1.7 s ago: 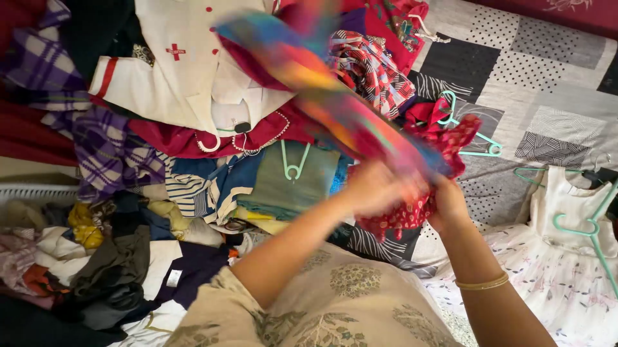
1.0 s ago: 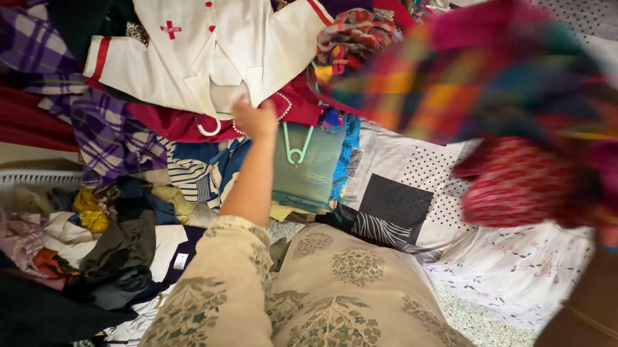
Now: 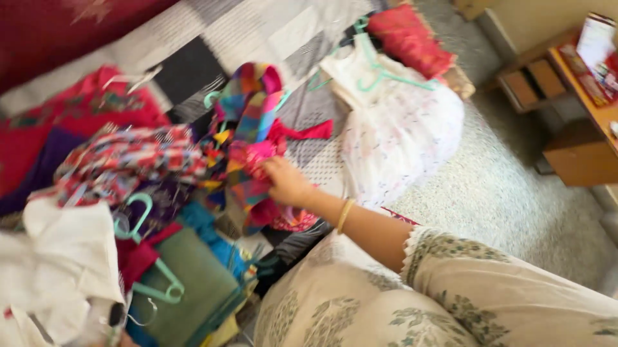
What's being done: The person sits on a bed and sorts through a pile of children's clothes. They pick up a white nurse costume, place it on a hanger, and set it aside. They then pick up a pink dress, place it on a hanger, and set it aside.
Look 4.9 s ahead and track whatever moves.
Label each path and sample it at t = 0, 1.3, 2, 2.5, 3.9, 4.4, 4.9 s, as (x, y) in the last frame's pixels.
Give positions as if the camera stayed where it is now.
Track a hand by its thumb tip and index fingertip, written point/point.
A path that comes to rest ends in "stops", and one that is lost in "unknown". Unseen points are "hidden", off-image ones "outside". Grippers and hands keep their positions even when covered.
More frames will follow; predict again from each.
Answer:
white nurse costume with red buttons: (53, 275) (81, 275) (43, 337) (116, 274) (151, 293) (172, 276) (200, 238)
multicoloured checked and pink dress: (256, 149) (250, 103) stops
thin dark green wire hanger: (126, 313) (220, 226) (236, 231) (240, 234) (227, 228) (261, 210) (264, 102)
left hand: (107, 328)/(109, 323) (143, 263)/(129, 261) (85, 275)/(104, 252) (119, 255)/(125, 243) (181, 239)/(171, 228) (205, 241)/(197, 214) (231, 216)/(220, 198)
right hand: (271, 187)/(260, 163) (240, 205)/(231, 200) (255, 201)/(251, 199) (266, 221)/(262, 221) (273, 210)/(270, 208) (313, 190)/(308, 190) (323, 100)/(315, 100)

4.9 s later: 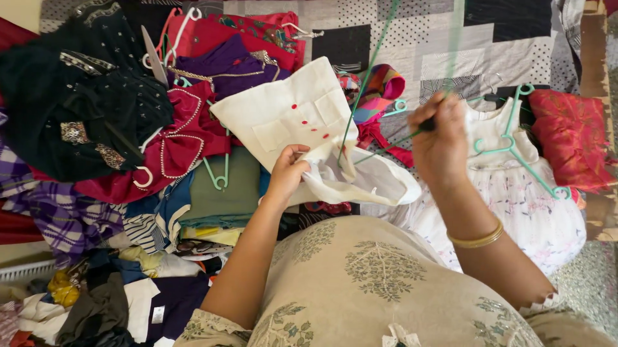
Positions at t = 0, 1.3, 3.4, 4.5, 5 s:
white nurse costume with red buttons: (307, 133) (304, 124) outside (338, 116) (326, 119)
thin dark green wire hanger: (396, 87) (517, 127) (500, 159) stops
white nurse cap on black headband: (345, 162) (450, 149) stops
left hand: (307, 165)/(308, 149) (274, 163)/(270, 148) outside (224, 103)/(219, 110) (272, 179)/(258, 182)
right hand: (446, 105)/(439, 102) (548, 95)/(557, 86) outside (333, 179)/(318, 141) (416, 154)/(413, 151)

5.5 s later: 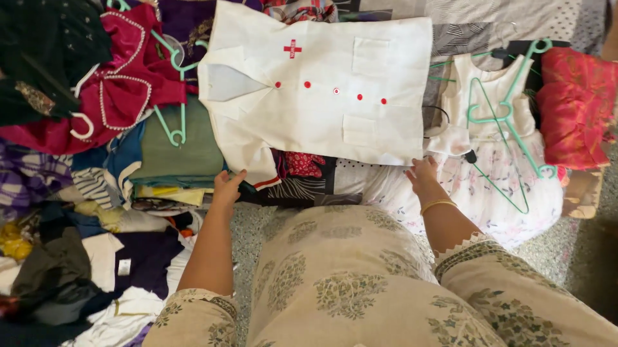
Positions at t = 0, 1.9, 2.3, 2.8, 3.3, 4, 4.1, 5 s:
white nurse costume with red buttons: (314, 89) (312, 26) (305, 83) (301, 84) (294, 85) (274, 95) (272, 94) (206, 89)
left hand: (244, 170)/(225, 172) (180, 123)/(181, 121) (219, 164)/(215, 163) (231, 169)/(229, 169) (200, 150)/(198, 157) (197, 188)/(189, 186) (198, 188)/(190, 187) (17, 166)/(23, 158)
right hand: (414, 159)/(424, 155) (438, 122)/(444, 112) (414, 150)/(422, 141) (410, 160)/(416, 152) (453, 172)/(462, 166) (505, 151)/(521, 137) (493, 146)/(507, 135) (433, 155)/(434, 145)

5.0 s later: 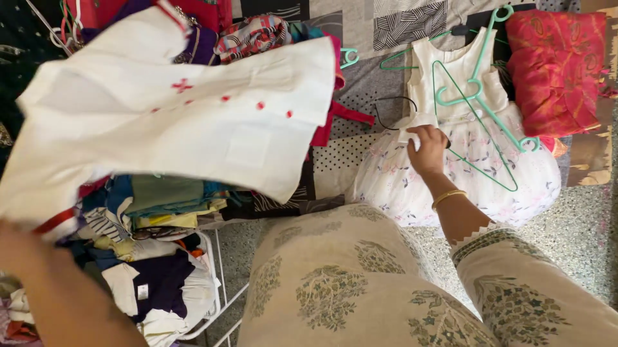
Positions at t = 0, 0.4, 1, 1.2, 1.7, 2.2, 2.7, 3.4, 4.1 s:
white nurse costume with red buttons: (183, 116) (197, 138) (205, 138) (205, 138) (205, 138) (205, 138) (205, 138) (230, 127) (209, 135)
mint green plastic hanger: (348, 58) (348, 58) (349, 47) (347, 40) (343, 15) outside (187, 117) (118, 111) (152, 93)
left hand: (11, 221)/(16, 213) (97, 232)/(89, 231) (155, 190)/(133, 179) (169, 168)/(152, 156) (205, 151)/(196, 136) unknown
right hand: (409, 142)/(408, 132) (365, 115)/(362, 108) (357, 54)/(355, 36) (346, 62)/(350, 53) (392, 29)/(399, 29) outside (254, 114)/(254, 116) (183, 97)/(185, 96) (212, 59)/(213, 58)

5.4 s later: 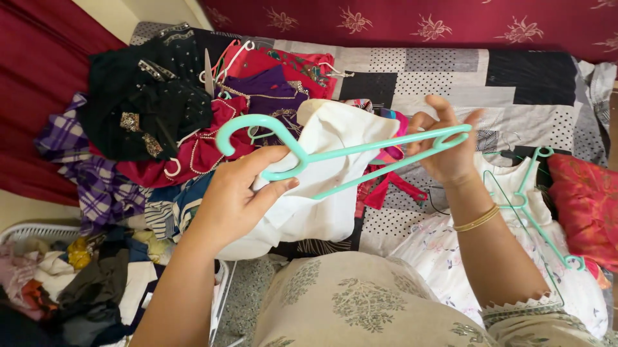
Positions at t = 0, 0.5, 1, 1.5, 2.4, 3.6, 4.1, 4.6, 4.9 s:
white nurse costume with red buttons: (314, 188) (318, 197) (321, 190) (357, 167) (366, 166) (367, 179) (361, 165) (345, 176) (349, 144)
mint green plastic hanger: (323, 169) (344, 184) (328, 156) (345, 160) (330, 136) (324, 147) (344, 198) (349, 216) (308, 206)
left hand: (291, 183)/(288, 153) (310, 199)/(309, 169) (283, 161)/(290, 145) (339, 141)/(315, 118) (294, 105)/(283, 104) (286, 138)/(280, 134) (320, 216)/(316, 221) (347, 252)/(347, 250) (325, 181)/(331, 169)
right hand: (453, 126)/(422, 107) (341, 169)/(371, 108) (395, 143)/(390, 131) (405, 141)/(409, 130) (433, 192)/(428, 155) (435, 165)/(451, 173) (464, 154)/(484, 175) (436, 156)/(443, 171) (361, 183)/(377, 194)

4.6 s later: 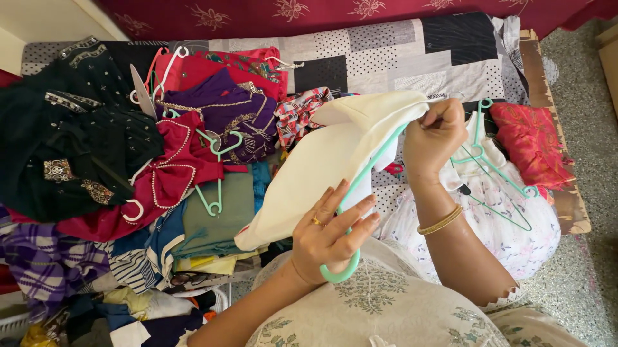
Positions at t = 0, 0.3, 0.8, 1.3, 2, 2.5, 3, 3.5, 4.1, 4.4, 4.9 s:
white nurse costume with red buttons: (328, 159) (323, 127) (315, 154) (336, 144) (342, 136) (330, 125) (328, 128) (330, 130) (357, 142) (369, 163) (354, 145)
mint green plastic hanger: (355, 188) (314, 190) (290, 119) (349, 75) (358, 87) (303, 68) (299, 78) (298, 77) (372, 64) (412, 88) (356, 63)
white nurse cap on black headband: hidden (441, 173) (441, 173) (441, 173) (441, 173) (441, 173) (441, 173) (431, 147) (539, 152) (536, 175) (466, 166)
left hand: (368, 218)/(372, 214) (328, 159)/(334, 144) (294, 113)/(301, 100) (272, 111)/(260, 100) (276, 112)/(264, 103) (254, 120)/(240, 118) (266, 131)/(248, 135) (264, 135)/(248, 135) (330, 134)/(343, 119) (361, 155)/(363, 150) (327, 145)/(327, 153)
right hand: (414, 113)/(425, 124) (354, 156)/(374, 161) (402, 105)/(414, 67) (422, 82)/(429, 65) (371, 104)/(420, 65) (413, 182)/(420, 172) (429, 192)/(416, 172) (426, 160)/(425, 156) (494, 153)/(509, 144) (467, 151)/(482, 129) (415, 178)/(450, 105)

